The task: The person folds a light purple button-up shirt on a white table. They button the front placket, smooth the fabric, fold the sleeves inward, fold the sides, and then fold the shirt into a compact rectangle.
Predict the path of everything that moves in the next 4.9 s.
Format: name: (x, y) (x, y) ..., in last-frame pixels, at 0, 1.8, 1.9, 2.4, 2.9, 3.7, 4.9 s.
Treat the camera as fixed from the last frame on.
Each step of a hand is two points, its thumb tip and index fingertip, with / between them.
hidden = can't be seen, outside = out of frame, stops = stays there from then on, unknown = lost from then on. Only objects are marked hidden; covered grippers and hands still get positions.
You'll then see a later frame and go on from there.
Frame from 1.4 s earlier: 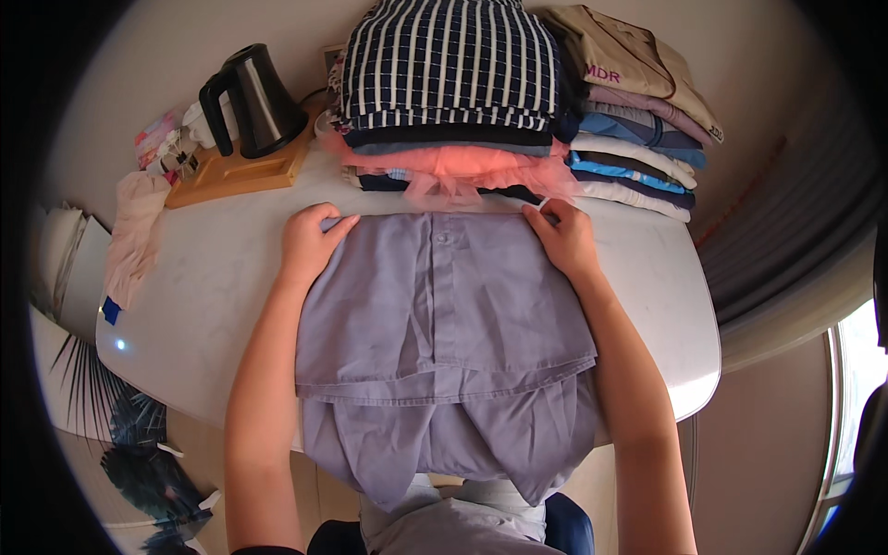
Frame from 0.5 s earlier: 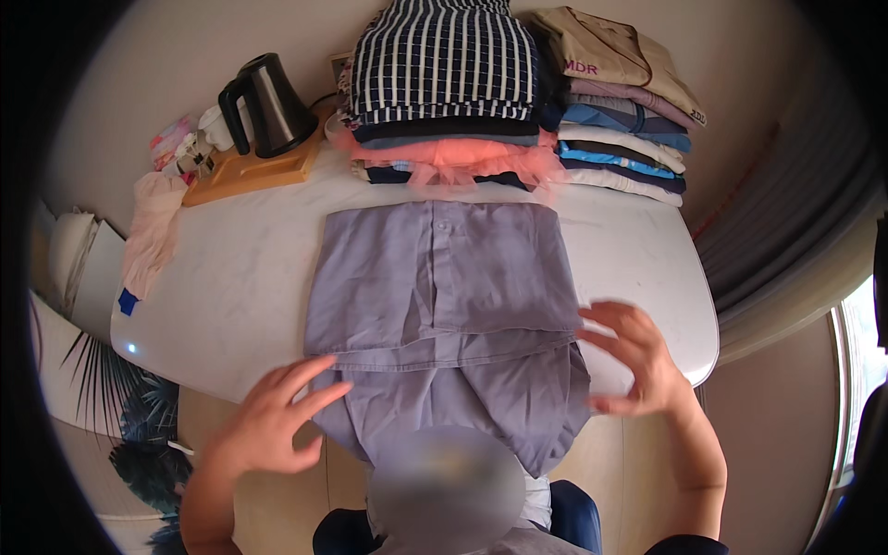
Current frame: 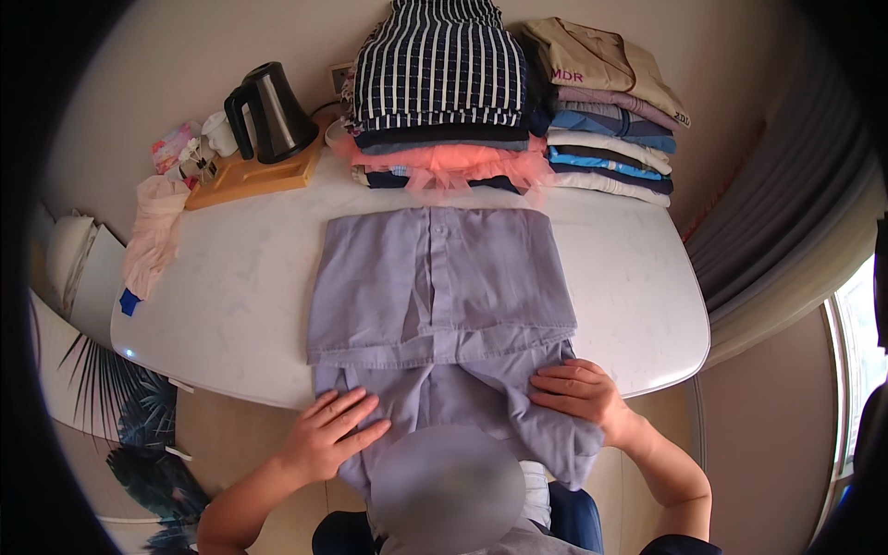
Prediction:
left hand: (358, 436)/(383, 425) (406, 259)/(414, 242) (439, 270)/(436, 269) (423, 309)/(428, 297) (448, 334)/(447, 297) (355, 247)/(341, 269) (385, 239)/(364, 185)
right hand: (559, 418)/(540, 396) (503, 283)/(500, 244) (474, 316)/(469, 289) (473, 325)/(456, 276) (476, 323)/(465, 269) (516, 286)/(548, 265) (518, 272)/(531, 209)

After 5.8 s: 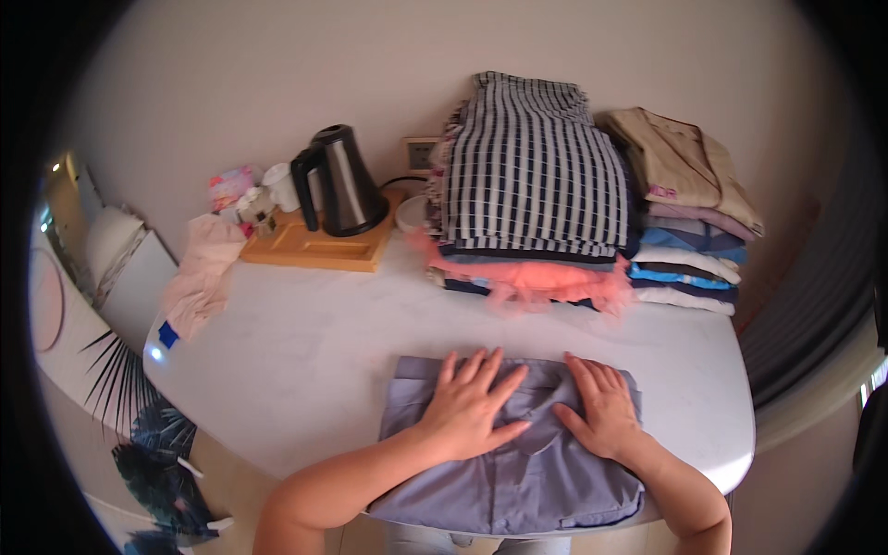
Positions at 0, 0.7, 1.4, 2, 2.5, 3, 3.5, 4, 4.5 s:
left hand: (524, 423)/(523, 366) (530, 421)/(527, 364) (476, 358)/(455, 352) (425, 389)/(410, 386) (457, 371)/(459, 341) (501, 431)/(504, 358) (499, 443)/(508, 355) (504, 446)/(528, 384) (530, 472)/(536, 410)
right hand: (558, 410)/(573, 356) (558, 428)/(557, 374) (581, 391)/(598, 387) (577, 392)/(606, 388) (577, 401)/(593, 365) (562, 428)/(573, 357) (604, 420)/(618, 375) (595, 419)/(616, 379) (602, 417)/(633, 384)

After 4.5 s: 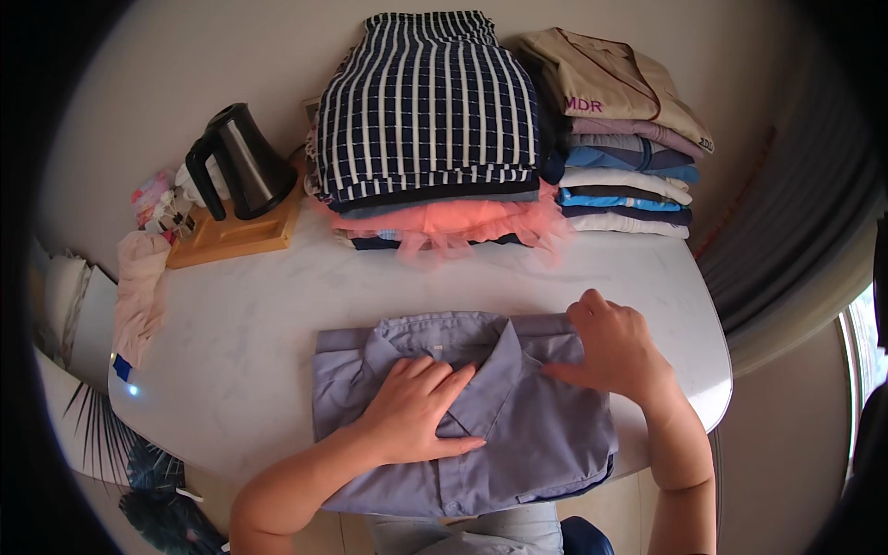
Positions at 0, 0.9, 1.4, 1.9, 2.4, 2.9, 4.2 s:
left hand: (479, 439)/(471, 369) (472, 442)/(446, 401) (410, 412)/(439, 376) (419, 416)/(429, 392) (440, 396)/(431, 394) (437, 388)/(429, 388) (457, 411)/(450, 396)
right hand: (550, 365)/(580, 323) (522, 386)/(514, 331) (487, 437)/(460, 360) (488, 438)/(462, 358) (487, 436)/(463, 359) (490, 431)/(456, 387) (489, 404)/(479, 390)

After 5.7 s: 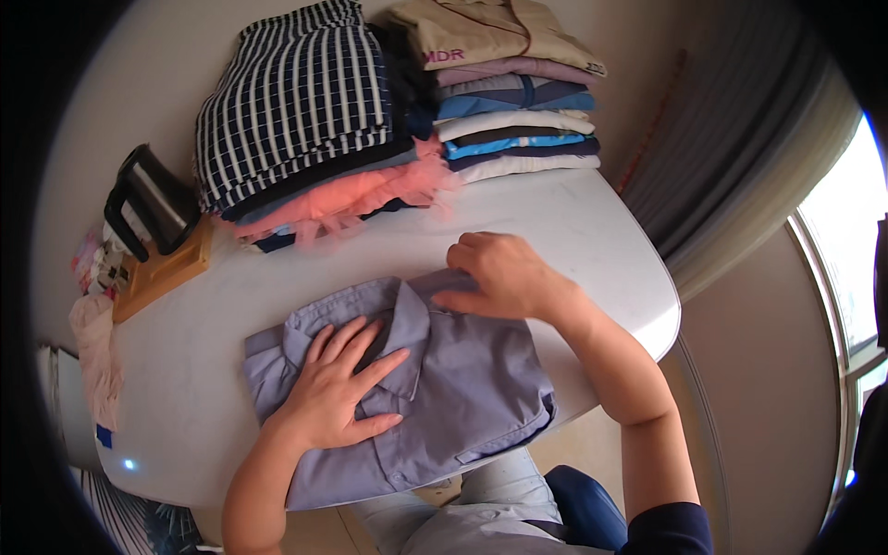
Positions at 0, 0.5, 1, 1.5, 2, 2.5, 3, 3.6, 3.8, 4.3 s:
light purple button-up shirt: (402, 388) (404, 384) (402, 378) (405, 379) (409, 382) (435, 381) (430, 388) (424, 383) (416, 383) (408, 379)
left hand: (395, 418)/(401, 357) (400, 428)/(409, 356) (489, 428)/(512, 364) (530, 445)/(544, 368) (515, 402)/(531, 371) (503, 370)/(537, 356) (493, 358)/(502, 349) (471, 300)/(483, 267) (466, 287)/(463, 259) (471, 267)/(461, 257)
right hand: (450, 305)/(460, 269) (484, 306)/(508, 296) (475, 291)/(492, 288) (463, 284)/(476, 280) (486, 300)/(505, 294) (446, 265)/(438, 281) (563, 358)/(551, 340) (534, 392)/(542, 353) (531, 391)/(540, 353) (542, 380)/(538, 364)

